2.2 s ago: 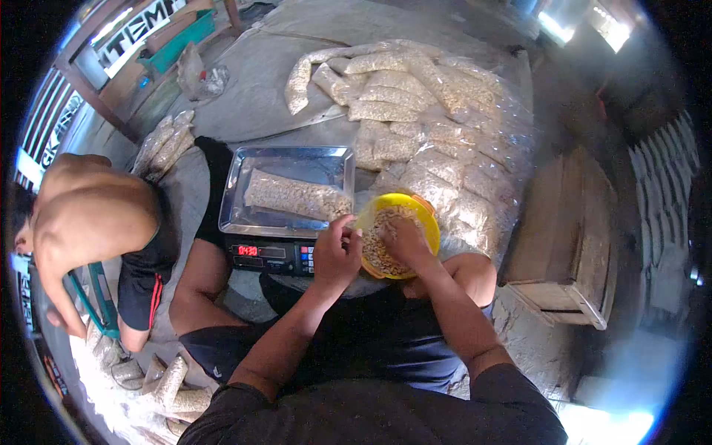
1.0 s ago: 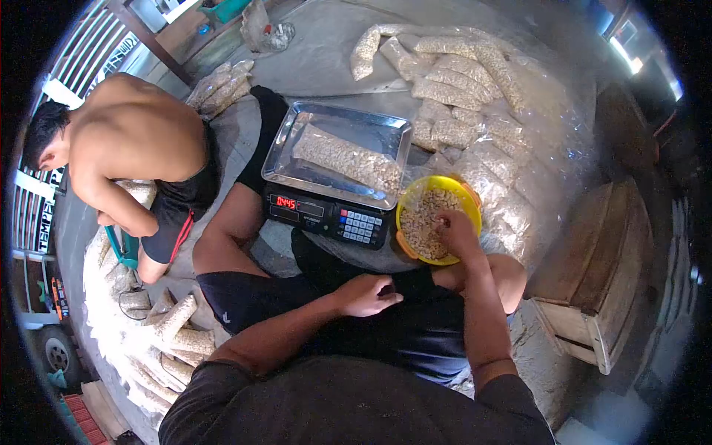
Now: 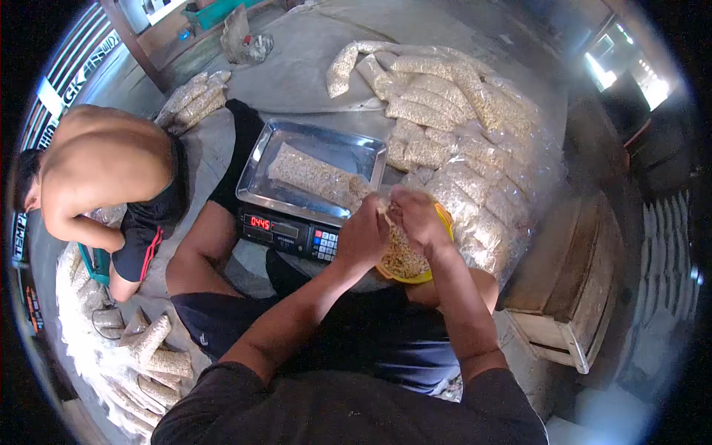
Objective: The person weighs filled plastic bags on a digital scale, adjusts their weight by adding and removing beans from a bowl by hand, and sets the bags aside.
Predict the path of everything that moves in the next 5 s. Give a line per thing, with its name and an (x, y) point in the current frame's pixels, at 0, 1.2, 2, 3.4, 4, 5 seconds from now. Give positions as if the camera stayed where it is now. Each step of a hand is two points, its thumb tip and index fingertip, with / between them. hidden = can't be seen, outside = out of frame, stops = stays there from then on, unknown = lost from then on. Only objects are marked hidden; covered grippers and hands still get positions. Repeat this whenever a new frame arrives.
clear plastic bag of beans: (320, 178) (322, 181) (322, 181) (161, 269) hidden hidden
clear plastic bag of beans: (421, 113) (416, 114) (456, 114) (476, 216) (322, 172) (337, 170)
left hand: (383, 218)/(377, 197) (359, 293)/(361, 284) (377, 257)/(377, 237) (59, 312)/(58, 303) (121, 379)/(124, 378) (379, 305)/(378, 277)
right hand: (393, 205)/(390, 203) (455, 135)/(452, 145) (496, 106)/(483, 103) (553, 143)/(539, 133) (385, 212)/(385, 211) (389, 254)/(389, 239)

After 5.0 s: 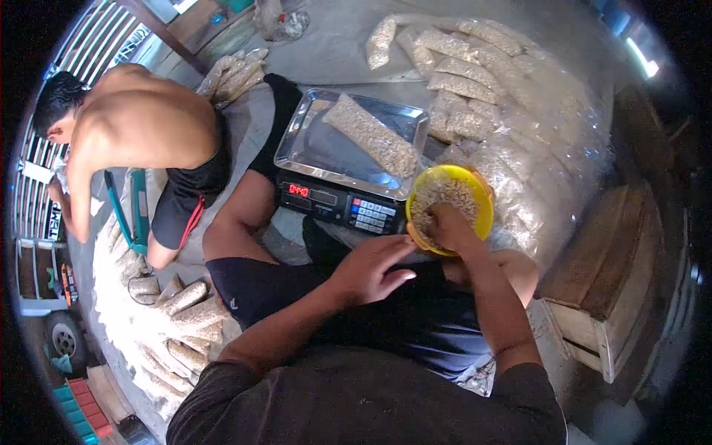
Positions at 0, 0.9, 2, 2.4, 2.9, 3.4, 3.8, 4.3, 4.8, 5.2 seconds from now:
left hand: (410, 277)/(412, 246) (425, 189)/(425, 184) (404, 183)/(403, 175) (415, 197)/(412, 180) (418, 299)/(407, 295) (419, 299)/(406, 295) (412, 304)/(406, 297) (412, 306)/(405, 299) (413, 301)/(408, 296) (444, 213)/(444, 199)
right hand: (428, 226)/(429, 211) (449, 187)/(436, 188) (428, 159)/(416, 166) (448, 207)/(455, 192) (442, 207)/(448, 197) (450, 211)/(451, 207) (456, 177)/(445, 177) (446, 173)/(432, 171) (469, 179)/(471, 176) (459, 185)/(463, 183)

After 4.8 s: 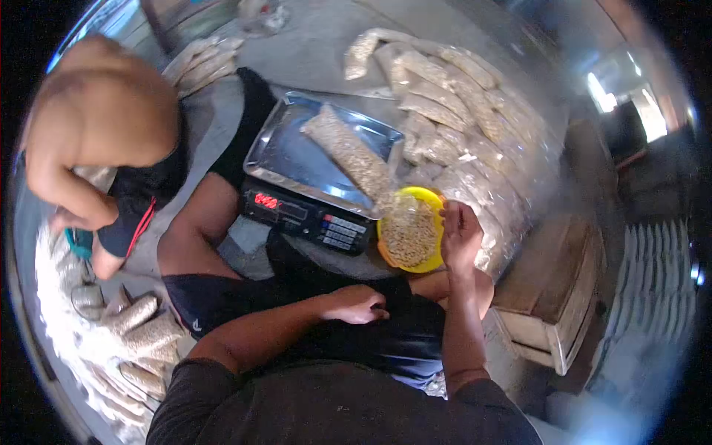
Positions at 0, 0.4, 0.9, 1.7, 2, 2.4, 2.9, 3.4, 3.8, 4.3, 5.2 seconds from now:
clear plastic bag of beans: (347, 152) (350, 154) (335, 151) (161, 183) (122, 301) hidden hidden hidden hidden hidden hidden
clear plastic bag of beans: (476, 108) (476, 108) (476, 108) hidden hidden hidden (481, 111) (505, 109) (469, 158) (330, 154) (338, 155)
left hand: (386, 316)/(378, 311) (427, 237)/(427, 224) (371, 161)/(374, 156) unknown
right hand: (450, 206)/(448, 203) (429, 208)/(432, 205) (422, 207)/(421, 207) (434, 221)/(427, 213) (416, 217)/(421, 200) (473, 235)/(479, 220) (504, 146)/(504, 149) (548, 113)/(544, 115) (542, 84)/(537, 88) (434, 195)/(429, 196) (391, 241)/(390, 222)

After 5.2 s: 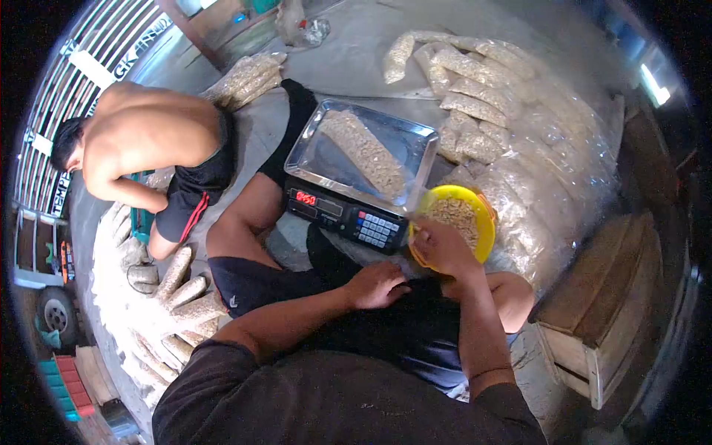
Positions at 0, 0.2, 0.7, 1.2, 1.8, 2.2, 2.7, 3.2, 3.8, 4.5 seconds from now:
clear plastic bag of beans: (364, 152) (364, 152) (343, 150) (169, 282) (196, 292) stops
clear plastic bag of beans: (481, 93) (481, 93) (481, 93) (481, 93) (476, 92) (504, 96) (361, 152) (367, 158) (366, 156) (374, 162)
left hand: (406, 291)/(402, 282) (404, 289)/(406, 276) (346, 190)/(345, 177) (106, 253)/(111, 253) (161, 295)/(156, 300) (233, 230)/(209, 217) (260, 230)/(235, 199) (356, 294)/(349, 249) (437, 203)/(432, 192) (433, 212)/(436, 203)
right hand: (414, 238)/(415, 219) (438, 231)/(443, 214) (457, 209)/(457, 200) (519, 107)/(517, 110) (501, 84)/(511, 91) (515, 33)/(521, 43) (419, 176)/(424, 181) (445, 220)/(451, 212) (426, 234)/(431, 216) (452, 202)/(440, 203)

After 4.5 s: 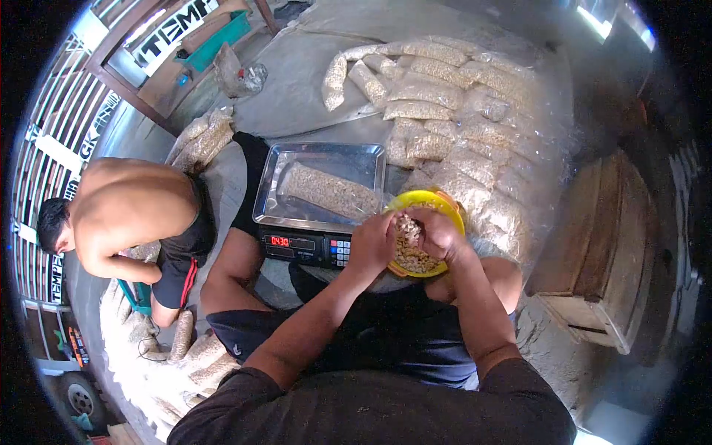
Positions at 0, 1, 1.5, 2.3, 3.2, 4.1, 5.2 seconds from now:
clear plastic bag of beans: (368, 85) (368, 85) (368, 85) (368, 85) (368, 85) (363, 84) (430, 149)
left hand: (392, 223)/(394, 214) (373, 228)/(367, 209) (383, 319)/(375, 317) (385, 320)/(379, 311) (379, 335)/(376, 316) (368, 308)/(378, 300) (389, 241)/(392, 215)
right hand: (409, 209)/(398, 212) (408, 206)/(402, 210) (412, 225)/(420, 213) (416, 236)/(419, 232) (432, 208)/(423, 210) (371, 96)/(374, 103) (465, 155)/(463, 174)

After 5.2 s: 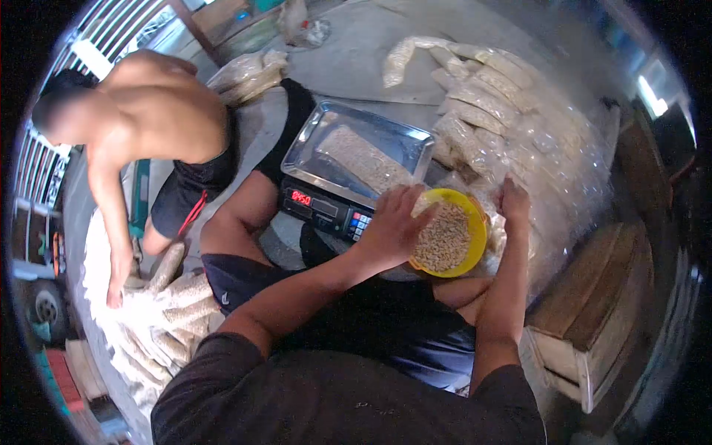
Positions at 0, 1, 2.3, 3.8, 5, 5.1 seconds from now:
clear plastic bag of beans: (367, 160) (351, 158) (142, 273) stops
clear plastic bag of beans: (478, 156) (447, 148) (340, 155) (374, 157) (343, 154) (340, 151)
left hand: (422, 231)/(434, 207) (341, 174)/(341, 167) (141, 262)/(123, 266) (411, 194)/(413, 185) (398, 190)/(400, 181) (398, 190)/(399, 181)
right hand: (510, 174)/(501, 191) (477, 154)/(491, 173) (432, 193)/(434, 196) (436, 223)/(440, 219) (417, 164)/(407, 172) (413, 162)/(403, 169)

